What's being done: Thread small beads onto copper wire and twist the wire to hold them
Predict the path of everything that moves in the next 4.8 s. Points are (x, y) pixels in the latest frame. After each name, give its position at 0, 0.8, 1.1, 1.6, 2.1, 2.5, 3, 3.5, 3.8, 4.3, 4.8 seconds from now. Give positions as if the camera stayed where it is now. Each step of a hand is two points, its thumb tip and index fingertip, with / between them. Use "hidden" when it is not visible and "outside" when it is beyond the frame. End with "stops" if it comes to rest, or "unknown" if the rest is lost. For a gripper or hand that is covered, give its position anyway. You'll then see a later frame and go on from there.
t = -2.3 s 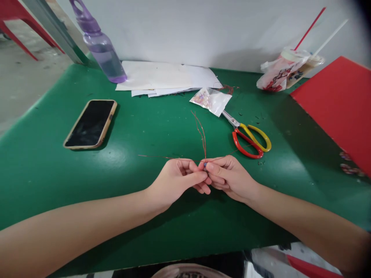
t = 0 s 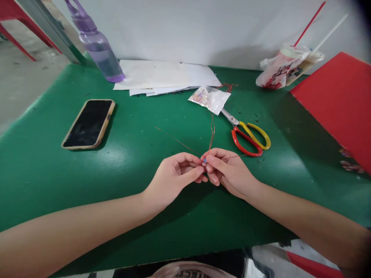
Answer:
copper wire with small beads: (205, 161) (184, 135) (195, 149) (199, 155) (201, 167) (203, 173) (204, 182) stops
left hand: (205, 168)/(203, 165) (182, 139)/(180, 140) (192, 151)/(190, 152) (195, 152)/(195, 155) (199, 161)/(197, 166) (202, 165)/(201, 169) (205, 176)/(202, 177) stops
right hand: (208, 157)/(205, 160) (213, 192)/(204, 190) (215, 157)/(207, 151) (211, 163)/(204, 160) (212, 166)/(208, 167) (209, 169)/(204, 169) (206, 181)/(203, 174) (204, 184)/(198, 173) (204, 185)/(199, 173) (204, 185)/(199, 173) (202, 182)/(199, 171)

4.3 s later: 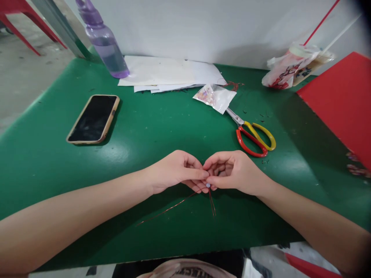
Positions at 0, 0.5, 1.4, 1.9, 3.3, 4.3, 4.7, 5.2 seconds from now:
copper wire with small beads: (208, 185) (208, 183) (208, 184) (208, 184) (206, 186) (206, 176) stops
left hand: (214, 178)/(209, 181) (213, 176)/(209, 178) (213, 176)/(209, 178) (212, 177)/(209, 179) (215, 178)/(207, 181) (210, 167)/(208, 170) (209, 167)/(207, 172) (207, 167)/(206, 172)

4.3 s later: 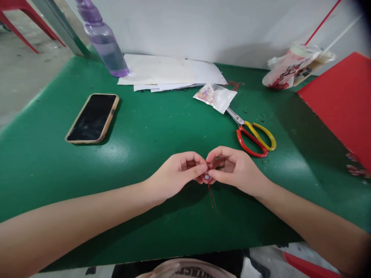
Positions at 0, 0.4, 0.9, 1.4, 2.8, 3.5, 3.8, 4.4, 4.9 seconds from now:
copper wire with small beads: (207, 177) (206, 178) (205, 178) (205, 179) (206, 179) (205, 172) (202, 161) (211, 161) (212, 163)
left hand: (211, 167)/(209, 170) (210, 168)/(208, 173) (207, 168)/(207, 173) (208, 169)/(208, 174) (209, 167)/(209, 176) (207, 162)/(206, 167) (198, 153)/(199, 157) (203, 160)/(203, 161) (204, 161)/(205, 162)
right hand: (210, 174)/(209, 164) (209, 178)/(205, 181) (208, 176)/(203, 178) (207, 178)/(203, 179) (208, 178)/(205, 180) (216, 164)/(211, 165) (212, 175)/(213, 164) (218, 166)/(214, 159) (218, 166)/(217, 165)

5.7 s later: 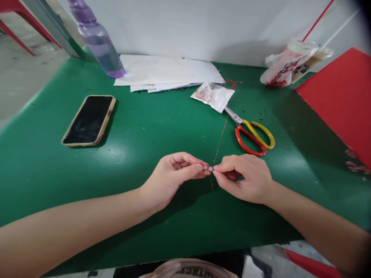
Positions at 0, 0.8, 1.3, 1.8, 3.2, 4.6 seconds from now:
copper wire with small beads: (210, 168) (211, 170) (209, 166) (211, 163) (219, 178) (212, 172)
left hand: (202, 167)/(201, 167) (203, 169)/(200, 169) (202, 166)/(198, 167) (205, 168)/(201, 168) (209, 191)/(210, 189) (207, 178)/(204, 179)
right hand: (218, 171)/(220, 176) (216, 173)/(225, 182) (217, 168)/(215, 170) (215, 167)/(214, 165) (221, 181)/(223, 185) (216, 175)/(215, 175)

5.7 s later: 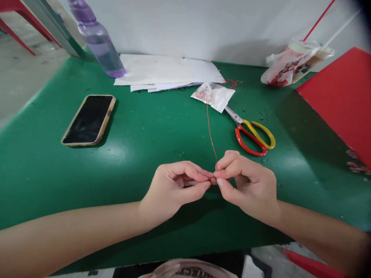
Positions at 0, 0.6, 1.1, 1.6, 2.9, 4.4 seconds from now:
copper wire with small beads: (215, 176) (214, 176) (212, 174) (208, 165) (211, 173) (204, 172)
left hand: (209, 186)/(207, 185) (209, 187)/(207, 188) (208, 184)/(206, 184) (200, 169)/(197, 169) (204, 174)/(198, 173) (206, 173)/(206, 172)
right hand: (219, 177)/(222, 185) (219, 178)/(221, 185) (216, 177)/(219, 181) (216, 168)/(212, 164) (221, 175)/(216, 175) (220, 178)/(210, 177)

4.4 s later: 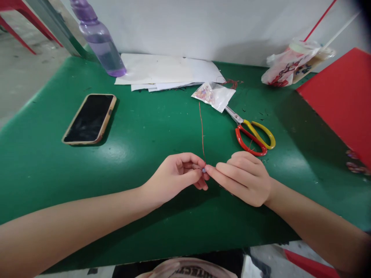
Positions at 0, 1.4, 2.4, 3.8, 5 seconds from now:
copper wire with small beads: (204, 170) (205, 169) (201, 164) (188, 145) (193, 144)
left hand: (206, 171)/(206, 170) (210, 176)/(208, 171) (204, 166)/(201, 171) (190, 145)/(187, 152) (195, 146)/(195, 147)
right hand: (219, 176)/(210, 175) (217, 174)/(209, 170) (215, 169)/(213, 169) (228, 144)/(224, 144) (227, 142)/(221, 131)

